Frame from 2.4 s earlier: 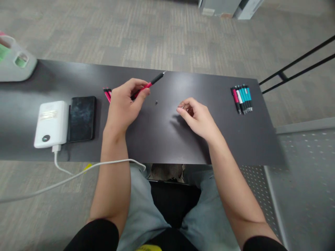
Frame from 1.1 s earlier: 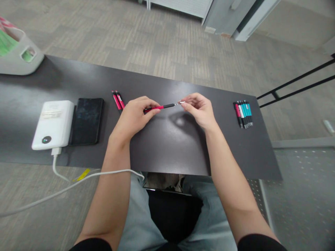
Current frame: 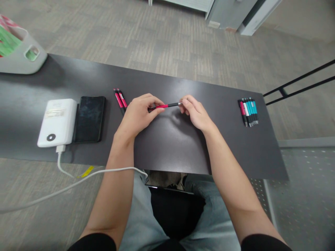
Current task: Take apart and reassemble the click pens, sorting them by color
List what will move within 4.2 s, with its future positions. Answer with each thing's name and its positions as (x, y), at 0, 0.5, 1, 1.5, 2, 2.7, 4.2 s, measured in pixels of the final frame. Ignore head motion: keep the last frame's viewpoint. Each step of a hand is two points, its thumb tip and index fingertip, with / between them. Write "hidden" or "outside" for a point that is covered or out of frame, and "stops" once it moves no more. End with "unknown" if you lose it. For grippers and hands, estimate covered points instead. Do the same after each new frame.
pink click pen with black grip: (164, 106) (167, 106) (167, 107) (166, 106) (169, 104) (241, 112) (243, 113)
left hand: (168, 108)/(164, 109) (167, 106)/(167, 108) (167, 109)/(167, 111) (167, 106)/(166, 109) (171, 106)/(166, 95) (169, 104)/(166, 101) (126, 103)/(123, 107)
right hand: (178, 98)/(181, 109) (176, 100)/(184, 108) (175, 100)/(183, 109) (174, 101)/(181, 110) (177, 101)/(183, 104) (241, 122)/(243, 124) (214, 114)/(217, 119)

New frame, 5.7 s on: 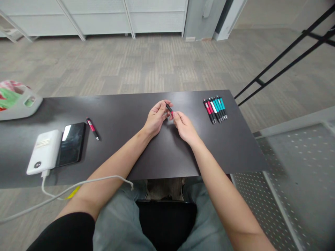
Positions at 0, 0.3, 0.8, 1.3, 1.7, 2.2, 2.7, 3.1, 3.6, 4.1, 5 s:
pink click pen (barrel): (172, 113) (176, 115) (173, 112) (174, 113) (172, 116) (159, 124) (155, 119) (162, 121) (160, 119) (163, 123) (170, 119)
black pen grip section: (169, 107) (169, 107) (169, 109) (169, 108) (166, 112) (153, 118) (148, 112) (152, 114) (152, 115) (153, 116) (141, 112)
left hand: (168, 99)/(168, 104) (168, 98)/(168, 102) (170, 99)/(166, 105) (158, 97)/(155, 99) (145, 122)/(145, 121) (150, 116)/(149, 110) (154, 108)/(157, 113) (158, 104)/(153, 111) (159, 106)/(153, 113) (160, 106)/(151, 115) (148, 106)/(138, 107)

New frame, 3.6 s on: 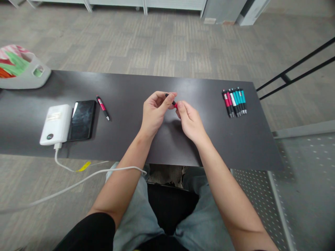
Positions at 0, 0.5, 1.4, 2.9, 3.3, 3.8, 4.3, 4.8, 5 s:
pink click pen (barrel): (176, 105) (179, 109) (187, 106) (186, 111) (208, 107) (201, 110) (197, 112) (194, 113) (191, 113)
black pen grip section: (170, 98) (171, 100) (156, 95) (161, 107) stops
white ink refill: hidden hidden (180, 100) (176, 107) (194, 101) (189, 104) (184, 107) (181, 109) (178, 109)
small pen spring: hidden hidden (178, 98) (172, 105) (167, 98) hidden hidden hidden hidden
left hand: (178, 90)/(169, 97) (180, 89)/(166, 99) (163, 89)/(152, 89) (175, 109)/(173, 106) (167, 99)/(163, 100) (167, 106)/(166, 102) (166, 109)/(169, 104) (173, 111)/(174, 101) (176, 110)/(175, 111)
right hand: (173, 99)/(171, 109) (166, 106)/(173, 107) (178, 102)/(182, 107) (173, 109)/(176, 112) (193, 105)/(195, 108) (188, 108)/(191, 110) (186, 111)/(185, 113) (185, 111)/(183, 114) (180, 112)/(179, 115)

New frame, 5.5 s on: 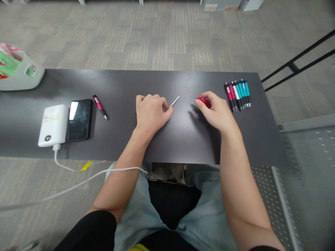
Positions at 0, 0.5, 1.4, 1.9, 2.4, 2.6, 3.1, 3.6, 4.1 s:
pink click pen (barrel): (205, 102) (198, 104) (189, 105) (190, 104) (193, 98) (192, 98) (190, 99) (187, 98) (185, 99)
left hand: (168, 106)/(166, 113) (172, 111)/(181, 103) (169, 107)/(171, 99) (162, 99)/(164, 96) (162, 93)/(157, 95) (162, 89)/(159, 92) (166, 102)/(164, 100) (161, 106)/(160, 109) (163, 108)/(165, 106)
right hand: (194, 102)/(195, 101) (188, 103)/(184, 100) (179, 105)/(181, 105) (183, 104)/(185, 103) (188, 102)/(189, 99) (187, 102)/(188, 99) (185, 102)/(186, 99) (183, 102)/(183, 100) (182, 103)/(181, 101)

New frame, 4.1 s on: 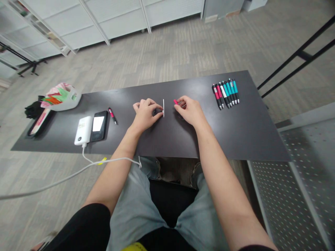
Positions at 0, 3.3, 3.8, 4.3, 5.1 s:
pink click pen (barrel): (177, 103) (178, 110) (178, 110) (179, 110) (172, 106)
small white click mechanism piece: hidden (172, 109) (172, 109) (172, 110) (163, 99)
left hand: (160, 113)/(162, 111) (159, 114)/(161, 105) (161, 111)/(163, 104) (171, 109)/(176, 112) (163, 96)/(162, 99)

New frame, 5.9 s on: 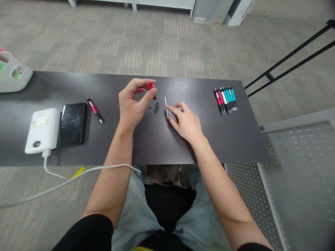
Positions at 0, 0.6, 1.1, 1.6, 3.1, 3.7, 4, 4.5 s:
pink click pen (barrel): (152, 90) (156, 100) (156, 101) (159, 107) (143, 108) (146, 110) (156, 112) (156, 112)
white ink refill: (166, 107) (175, 108) (183, 100) (179, 106) (149, 95) (153, 99) (166, 104) (166, 104)
small pen spring: (158, 108) hidden hidden hidden (161, 107) (170, 101) (176, 97) (173, 99)
left hand: (161, 87)/(156, 85) (161, 99)/(160, 97) (159, 103)/(160, 98) (167, 110)/(166, 108) (150, 107)/(144, 104) (153, 110)/(148, 107) (161, 115)/(159, 112) (163, 115)/(160, 113)
right hand: (170, 115)/(166, 107) (182, 112)/(181, 115) (186, 106)/(188, 106) (183, 108)/(185, 110) (159, 110)/(157, 106) (161, 107)/(162, 106) (171, 91)/(177, 94) (167, 93)/(174, 97)

